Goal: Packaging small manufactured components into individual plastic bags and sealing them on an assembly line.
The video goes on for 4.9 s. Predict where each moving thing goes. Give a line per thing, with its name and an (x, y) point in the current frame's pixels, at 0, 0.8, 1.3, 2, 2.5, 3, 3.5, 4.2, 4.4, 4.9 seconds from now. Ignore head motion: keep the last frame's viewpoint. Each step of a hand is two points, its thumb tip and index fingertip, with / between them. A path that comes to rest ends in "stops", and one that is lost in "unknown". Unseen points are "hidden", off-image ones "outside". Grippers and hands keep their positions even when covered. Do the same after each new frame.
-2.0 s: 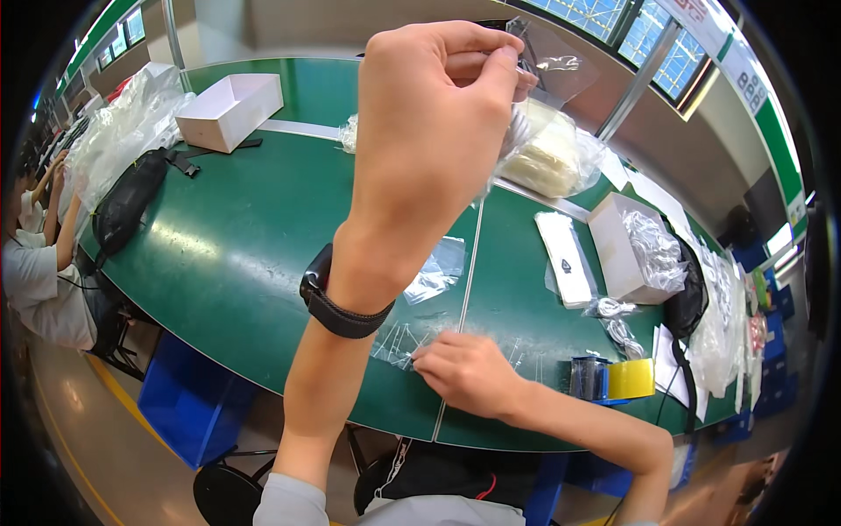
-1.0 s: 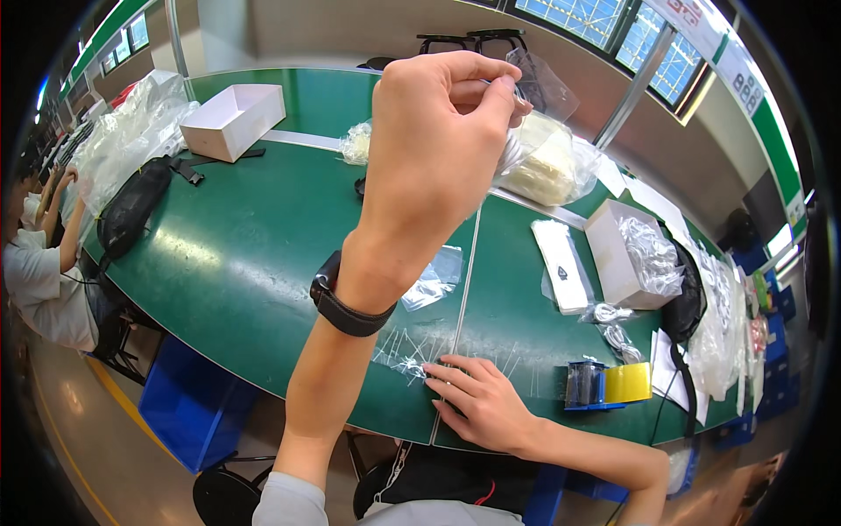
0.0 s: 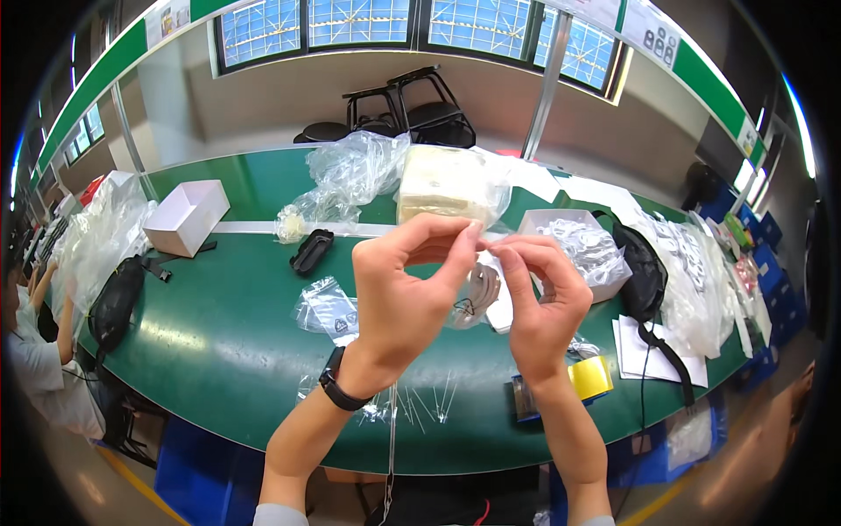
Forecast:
clear bag with coiled white cable: (476, 289) (480, 271) (507, 275) (498, 326) (498, 320) (502, 318) (503, 314) (485, 324) (506, 306) hidden
left hand: (472, 235)/(474, 224) (462, 251)/(461, 219) (465, 253)/(469, 229) (451, 286)/(474, 269) (441, 303)/(465, 292) (441, 309)/(466, 300) (481, 302)/(483, 284) (467, 292)/(473, 279) (451, 283)/(455, 274) (440, 279)/(441, 251)
right hand: (504, 254)/(502, 246) (505, 224)/(498, 224) (533, 230)/(531, 228) (538, 282)/(525, 261) (543, 337)/(531, 310) (531, 314)/(526, 293) (529, 298)/(529, 272) (509, 295)/(508, 286) (541, 271)/(541, 265) (606, 201)/(605, 203)

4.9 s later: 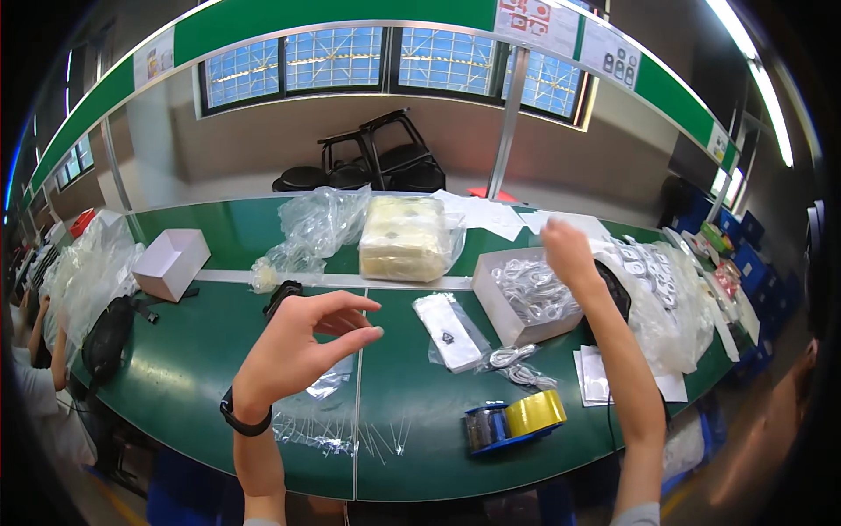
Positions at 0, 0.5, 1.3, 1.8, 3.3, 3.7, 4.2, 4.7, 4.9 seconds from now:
clear bag with coiled white cable: (510, 355) (487, 360) (335, 304) (315, 294) (281, 342) (299, 350) (292, 353) (244, 363) (241, 364)
left hand: (370, 332)/(373, 307) (364, 343)/(353, 313) (437, 327)/(428, 294) (431, 306)/(399, 279) (414, 296)/(421, 288) (417, 312)/(419, 297) (415, 309)/(414, 304) (400, 306)/(403, 300) (402, 305)/(404, 298)
right hand: (552, 238)/(552, 239) (500, 361)/(503, 352) (412, 300)/(421, 296) (429, 263)/(431, 268) (424, 292)/(420, 277) (426, 304)/(431, 295) (429, 291)/(430, 293) (411, 298)/(412, 293) (413, 295)/(413, 287)

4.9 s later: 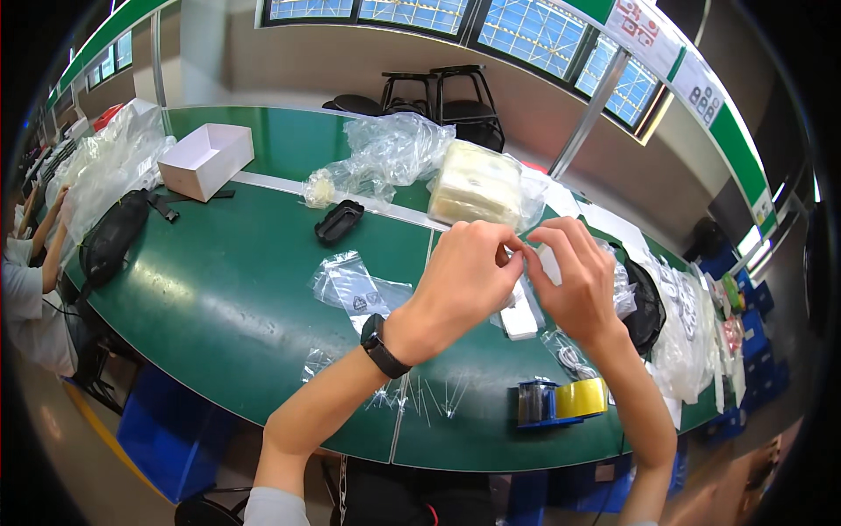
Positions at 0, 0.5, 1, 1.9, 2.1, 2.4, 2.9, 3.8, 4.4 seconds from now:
clear bag with coiled white cable: (510, 295) (509, 293) (491, 249) (462, 246) (465, 246) (515, 274) (527, 285) (522, 290) (568, 353)
left hand: (519, 258)/(517, 250) (520, 254)/(516, 254) (495, 203)/(496, 207) (471, 186)/(473, 193) (475, 190)/(476, 195) (524, 228)/(526, 223) (522, 223)/(529, 204) (513, 229)/(519, 219) (488, 330)/(556, 318)
right hand: (531, 251)/(536, 242) (539, 249)/(543, 249) (580, 241)/(570, 243) (455, 430)/(447, 410) (479, 392)/(473, 365) (535, 285)/(551, 245) (567, 258)/(558, 254) (559, 237)/(557, 228) (592, 333)/(601, 324)

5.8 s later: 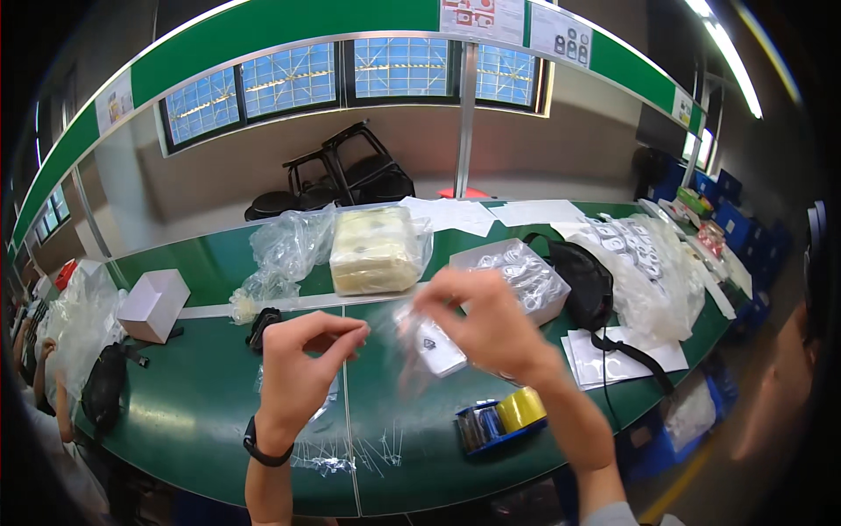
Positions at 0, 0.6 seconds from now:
left hand: (359, 334)/(361, 326) (335, 329)/(338, 321)
right hand: (433, 299)/(431, 296) (489, 294)/(496, 293)

